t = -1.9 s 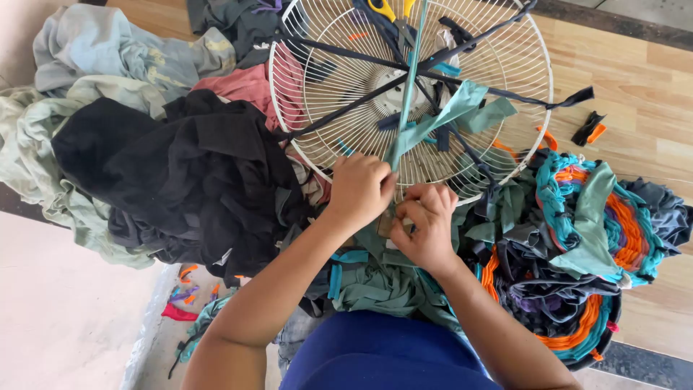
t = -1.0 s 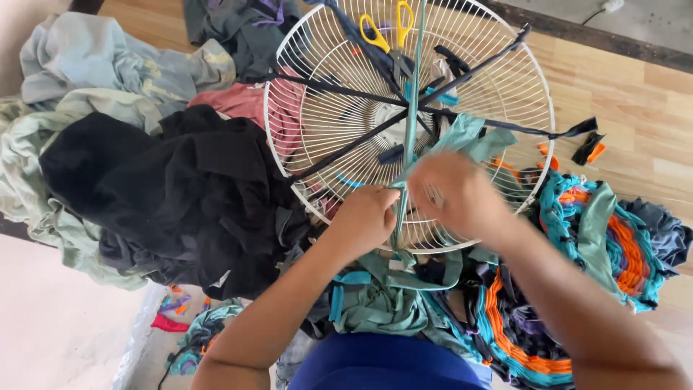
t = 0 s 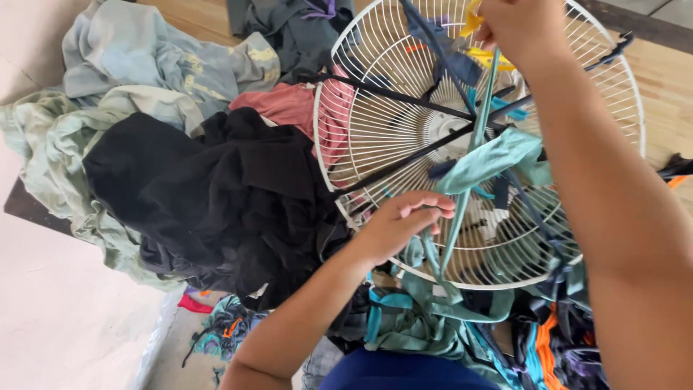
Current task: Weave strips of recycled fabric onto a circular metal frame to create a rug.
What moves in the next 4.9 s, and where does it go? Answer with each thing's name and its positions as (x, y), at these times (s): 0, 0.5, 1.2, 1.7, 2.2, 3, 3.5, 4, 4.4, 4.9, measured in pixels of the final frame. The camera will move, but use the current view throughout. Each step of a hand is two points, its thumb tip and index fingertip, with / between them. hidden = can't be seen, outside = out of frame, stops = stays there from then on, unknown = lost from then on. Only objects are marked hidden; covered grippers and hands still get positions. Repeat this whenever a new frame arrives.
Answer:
round white wire fan guard: (476, 132) (502, 181) (513, 186) (501, 176) (530, 191) (530, 191) (530, 191) (530, 191) (530, 191) (518, 177)
yellow-handled scissors: (479, 38) (527, 80) (534, 260) (551, 281) (550, 307) (508, 310) (496, 294) (497, 296) (497, 293) (593, 188)
long sage green fabric strip: (478, 135) (504, 188) (551, 111) (492, 171) (506, 170) (538, 204) (543, 209) (557, 216) (593, 235) (658, 318)
sage green fabric strip offcut: hidden hidden hidden hidden hidden hidden hidden hidden (528, 193) (482, 182)
left hand: (437, 213)/(451, 205) (454, 249)/(453, 218) (501, 232)/(507, 219) (436, 237)/(409, 237) (469, 256)/(469, 224) (496, 242)/(509, 230) (500, 242)/(510, 230) (506, 245)/(512, 235) (505, 222)/(511, 215) (411, 243)/(402, 238)
right hand: (485, 6)/(483, 8) (606, 68)/(607, 79) (512, 280)/(495, 254) (536, 298)/(525, 254) (560, 331)/(528, 269) (529, 316)/(482, 272) (512, 292)/(481, 267) (510, 299)/(483, 273) (515, 298)/(489, 267) (590, 210)/(591, 181)

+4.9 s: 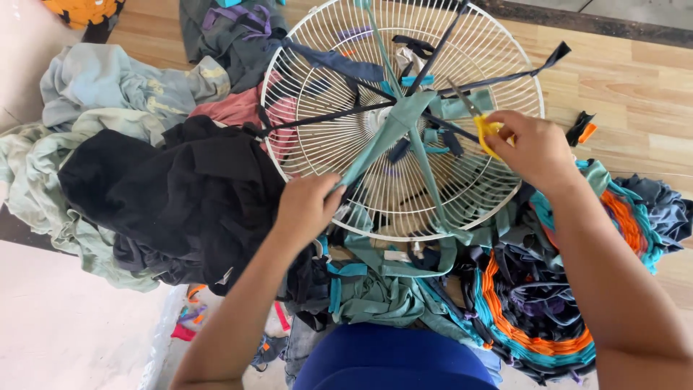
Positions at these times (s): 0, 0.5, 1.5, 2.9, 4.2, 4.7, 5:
round white wire fan guard: (403, 108) (399, 111) (392, 107) (387, 113) stops
yellow-handled scissors: (479, 119) (451, 106) stops
sage green fabric strip offcut: (392, 128) (411, 126) (410, 130) (407, 135) (405, 143) stops
left hand: (344, 188)/(337, 186) (364, 204)/(366, 201) (358, 238)/(363, 229) (354, 238)/(358, 243) (364, 258)/(359, 250) (363, 249)/(363, 209) (366, 243)/(364, 212)
right hand: (488, 142)/(487, 120) (371, 214)/(342, 183) (366, 224)/(360, 220) (374, 248)/(365, 226) (375, 244)/(369, 236) (372, 243)/(379, 241) (372, 243)/(377, 233)

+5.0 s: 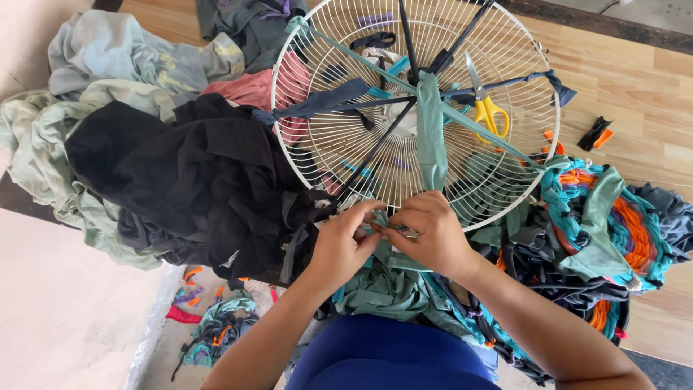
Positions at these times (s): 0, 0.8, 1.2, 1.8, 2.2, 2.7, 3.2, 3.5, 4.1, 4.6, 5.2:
round white wire fan guard: (415, 104) (415, 104) (415, 104) (415, 104) (415, 104) (415, 104) (415, 104) (415, 104) (421, 104) (436, 95) (423, 87)
sage green fabric strip offcut: (431, 135) (431, 136) (426, 136) (430, 134) (431, 134) (426, 135) (422, 136) (427, 132) (425, 125) (453, 106) (416, 70)
left hand: (379, 235)/(380, 204) (385, 235)/(381, 211) (377, 231)/(381, 216) (380, 233)/(380, 223) (377, 231)/(376, 223) (379, 229)/(375, 224) (382, 234)/(373, 230) (372, 245)/(366, 241) (365, 267)/(364, 259) (449, 250)/(451, 227) (354, 176)/(358, 163)
right hand: (386, 236)/(392, 226) (392, 233)/(396, 220) (391, 230)/(389, 223) (392, 237)/(395, 218) (392, 233)/(395, 218) (399, 236)/(392, 227) (393, 233)/(385, 230) (397, 231)/(396, 227) (399, 192)/(401, 189) (410, 149)/(408, 139) (535, 88)/(531, 83)

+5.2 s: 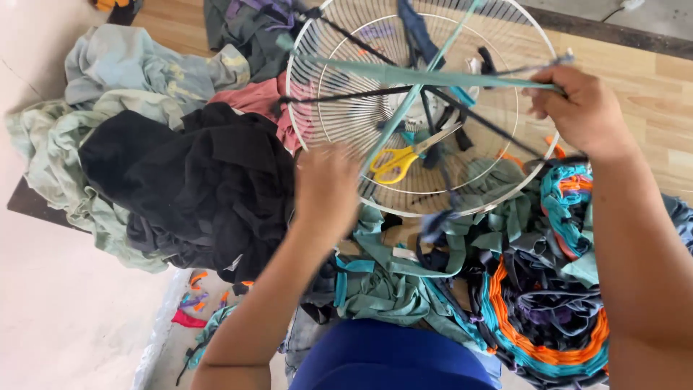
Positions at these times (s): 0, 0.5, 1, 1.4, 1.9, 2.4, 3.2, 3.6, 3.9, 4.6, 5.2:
sage green fabric strip offcut: (417, 76) (417, 78) (423, 88) (423, 103) (430, 109) (407, 71) (416, 72) (421, 82) (420, 77) (422, 86) (424, 91)
left hand: (355, 178)/(359, 166) (402, 209)/(411, 196) (344, 185)/(354, 173) (413, 234)/(418, 232) (419, 131)/(433, 126) (402, 62)/(407, 68) (427, 98)/(428, 99) (447, 129)/(443, 123) (451, 138)/(445, 134) (449, 136)/(447, 126) (435, 135)/(433, 130)
right hand: (533, 93)/(529, 88) (472, 208)/(482, 205) (430, 257)/(436, 256) (433, 252)/(424, 246) (442, 248)/(449, 251) (444, 214)/(441, 211) (420, 68)/(422, 66) (423, 67)/(428, 58) (413, 78)/(430, 64) (427, 63)/(422, 74) (424, 73)/(425, 77)

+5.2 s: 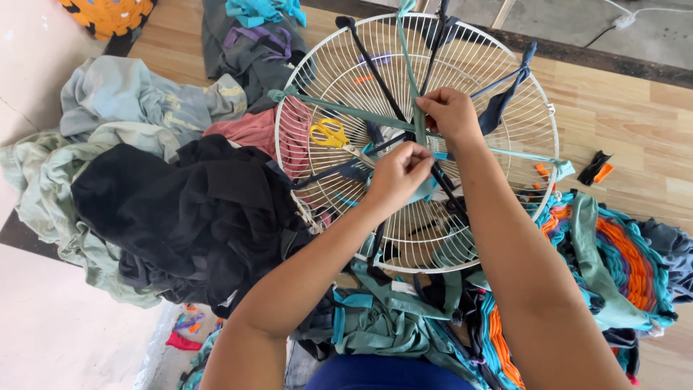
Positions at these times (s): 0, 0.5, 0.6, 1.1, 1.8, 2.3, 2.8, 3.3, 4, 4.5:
sage green fabric strip offcut: (419, 119) (421, 113) (421, 116) (414, 112) (403, 126) (412, 126) (410, 140) stops
left hand: (432, 163)/(429, 158) (417, 93)/(413, 94) (420, 91)/(416, 96) (409, 91)/(421, 94) (399, 104)/(406, 118) (420, 183)/(437, 190) (421, 266)/(429, 280) (407, 278)/(415, 263) (410, 268)/(416, 268) (415, 308)/(410, 298)
right hand: (419, 100)/(420, 105) (429, 90)/(429, 92) (429, 94)/(429, 95) (408, 139)/(408, 138) (420, 258)/(431, 256) (425, 264)/(437, 261) (422, 250)/(418, 258) (428, 247)/(431, 234) (420, 262)/(422, 252) (423, 284)/(411, 263)

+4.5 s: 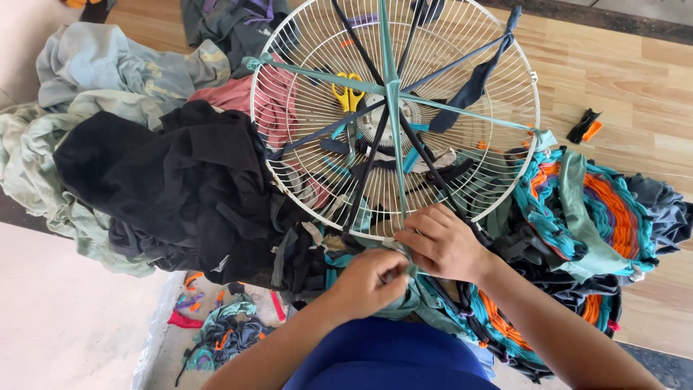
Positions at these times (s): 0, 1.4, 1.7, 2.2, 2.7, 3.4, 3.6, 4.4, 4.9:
round white wire fan guard: (394, 106) (387, 95) (390, 97) (399, 84) (396, 82) (398, 82) (400, 80) (395, 83) (388, 88)
sage green fabric strip offcut: (393, 106) (387, 94) (386, 94) (393, 84) (392, 83) (397, 84) (399, 83) (391, 83) (385, 85)
left hand: (403, 276)/(399, 267) (379, 237)/(378, 218) (349, 222)/(349, 209) (348, 212)/(351, 205) (354, 204)/(354, 201) (356, 204)/(355, 200) (353, 200)/(354, 196) (363, 212)/(359, 203) (378, 238)/(375, 230)
right hand: (411, 253)/(398, 233) (392, 222)/(390, 211) (376, 224)/(372, 213) (376, 213)/(371, 208) (371, 211)/(364, 202) (378, 210)/(364, 202) (378, 211)/(361, 204) (367, 194)/(374, 197) (373, 179)/(385, 180)

